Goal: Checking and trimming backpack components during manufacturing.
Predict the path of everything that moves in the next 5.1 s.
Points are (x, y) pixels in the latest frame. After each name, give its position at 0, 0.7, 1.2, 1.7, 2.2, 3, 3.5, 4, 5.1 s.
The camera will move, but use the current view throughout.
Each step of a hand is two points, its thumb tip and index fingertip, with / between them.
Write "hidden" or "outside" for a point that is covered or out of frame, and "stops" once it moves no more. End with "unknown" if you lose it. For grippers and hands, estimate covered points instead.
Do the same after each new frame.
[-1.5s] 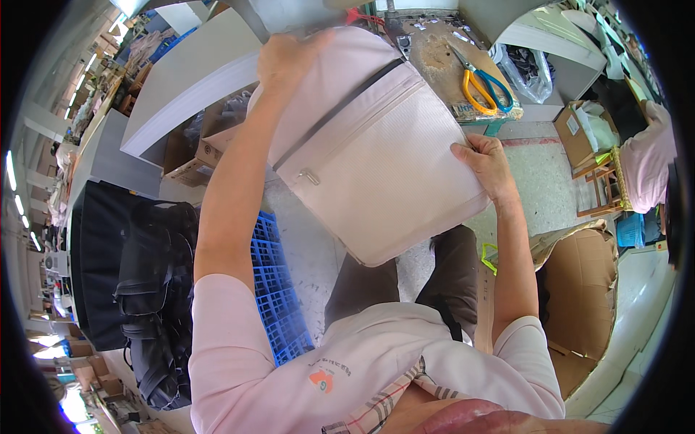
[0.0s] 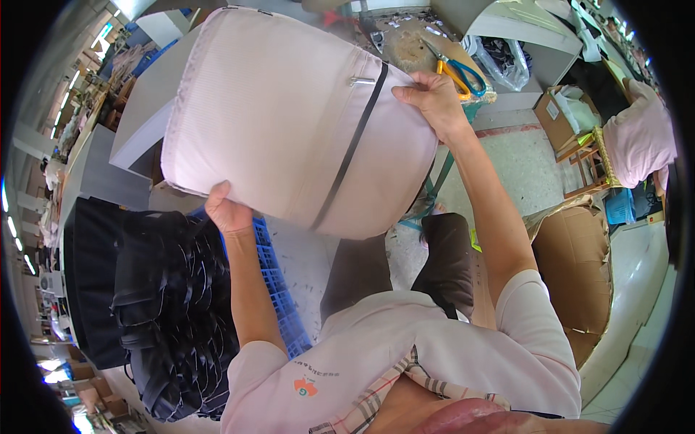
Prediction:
black backpack panel with pale lining: (299, 125) (313, 116) (308, 124) (299, 119) (308, 122) (282, 296) (181, 315) (152, 347) hidden
left hand: (225, 185)/(221, 157) (248, 170)/(247, 146) (239, 184)/(238, 159) unknown
right hand: (397, 93)/(394, 86) (410, 93)/(411, 87) (392, 82)/(396, 77) (394, 78)/(395, 73) (404, 81)/(406, 76) (301, 317)/(290, 317) outside (396, 239)/(382, 219) (481, 300)/(478, 309)

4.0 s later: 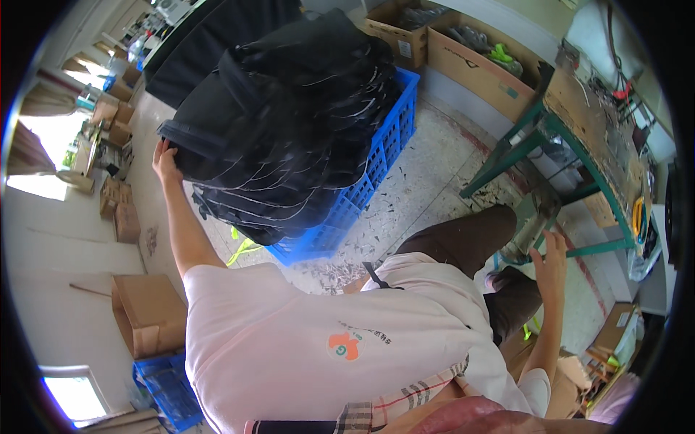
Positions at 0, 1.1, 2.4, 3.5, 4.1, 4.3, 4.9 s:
black backpack panel with pale lining: (226, 111) hidden hidden (260, 93) stops
black backpack panel with pale lining: hidden (482, 364) outside (569, 148) (565, 156) (542, 133) (575, 95)
left hand: (171, 149)/(161, 141) (462, 203)/(460, 196) (587, 341)/(580, 345) (551, 61)/(555, 52) (536, 101)/(538, 92) (522, 84)/(529, 78) (603, 81)/(604, 72)
right hand: (536, 252)/(546, 231) (464, 360)/(454, 363) outside (598, 187)/(596, 181) (577, 211)/(577, 202) (542, 230)/(546, 236) (613, 149)/(608, 147)

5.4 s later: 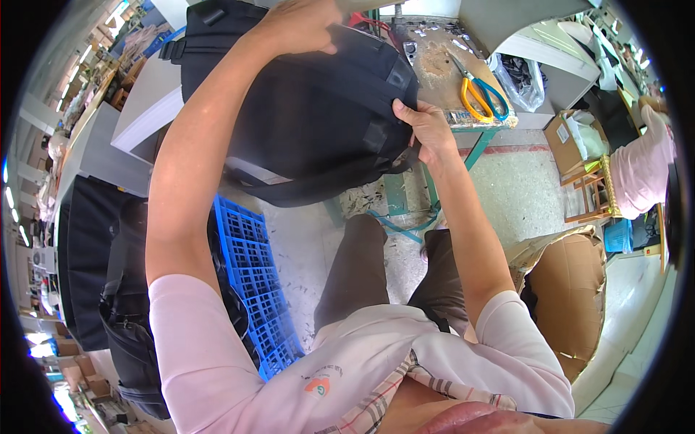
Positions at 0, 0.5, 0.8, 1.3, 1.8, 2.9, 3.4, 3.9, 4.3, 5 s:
black backpack panel with pale lining: (304, 103) (252, 278) (255, 240) (298, 166) (342, 149) (351, 146) (270, 245) (228, 245) (307, 142) (322, 129)
left hand: (327, 48)/(323, 27) (230, 245)/(209, 234) (234, 232)/(205, 231) (199, 147)/(191, 138) (249, 101)/(240, 93) (251, 105)/(237, 96) (236, 239)/(235, 226) (150, 308)/(144, 279) (224, 208)/(214, 181) (242, 182)/(241, 163)
right hand: (395, 104)/(391, 104) (269, 339)/(246, 250) (308, 266)/(298, 223) (402, 163)/(393, 150) (425, 146)/(417, 141) (440, 138)/(432, 134) (328, 146)/(329, 134) (350, 256)/(347, 245) (420, 127)/(420, 119) (407, 91)/(410, 85)

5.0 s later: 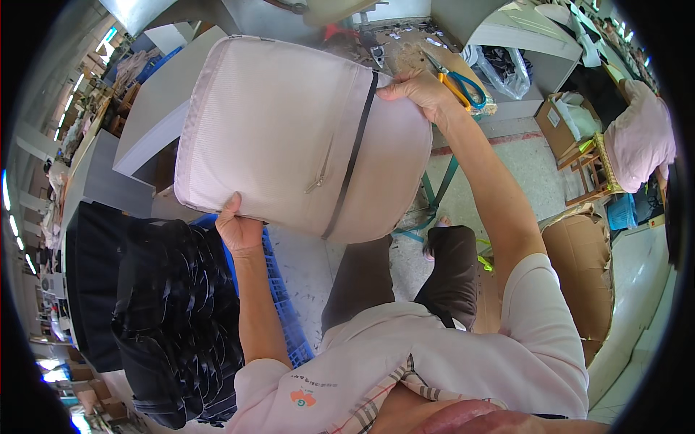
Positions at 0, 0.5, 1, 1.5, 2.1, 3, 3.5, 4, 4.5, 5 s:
black backpack panel with pale lining: (304, 139) (313, 138) (312, 139) (330, 138) (262, 242) (139, 287) (133, 288) (170, 267) hidden hidden
right hand: (381, 93)/(384, 87) (391, 97)/(392, 90) (389, 95)/(391, 88) (420, 105)/(422, 100) (300, 305)/(285, 293) (485, 245)/(488, 232) (490, 266)/(490, 254) (502, 281)/(503, 271) (524, 335)/(522, 335) (487, 306)/(488, 304)

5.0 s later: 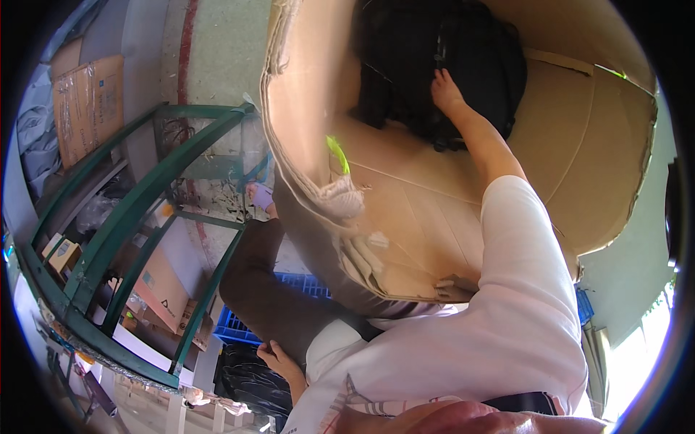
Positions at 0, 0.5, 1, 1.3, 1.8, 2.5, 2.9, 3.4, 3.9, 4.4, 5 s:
black backpack panel with pale lining: (440, 65) (548, 166) (485, 432) outside (206, 385) (168, 363) (196, 398) (173, 411) (154, 397) (242, 391) (231, 392)
left hand: (271, 343)/(267, 345) (302, 329)/(273, 316) outside (267, 430)/(245, 433) (278, 385)/(264, 382) (230, 380)/(222, 377) (241, 423)/(225, 417) outside outside/(135, 430) outside/(247, 426) (256, 426)/(253, 427)
right hand: (436, 96)/(435, 89) (531, 181)/(527, 175) outside unknown

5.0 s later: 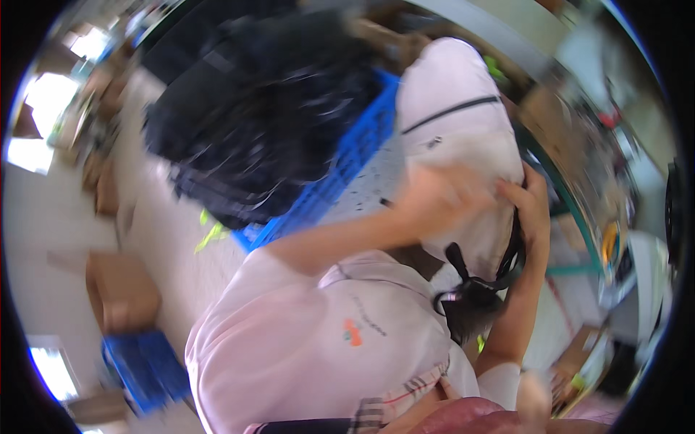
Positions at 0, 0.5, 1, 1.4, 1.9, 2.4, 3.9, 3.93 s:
black backpack panel with pale lining: (462, 152) (521, 146) (543, 172) (547, 177) (546, 170) (502, 196) (548, 135) (548, 135)
left hand: (466, 185)/(460, 164) (474, 61)/(469, 49) (532, 73)/(525, 60) (542, 84)/(538, 72) (530, 74)/(523, 62) (484, 180)/(507, 154) (491, 107)/(499, 102) (493, 109)/(501, 103)
right hand: (503, 186)/(498, 165) (566, 194)/(561, 185) (588, 206)/(578, 203) (588, 218)/(577, 215) (594, 203)/(584, 200) (520, 183)/(526, 170) (593, 199)/(595, 193) (593, 199)/(595, 194)

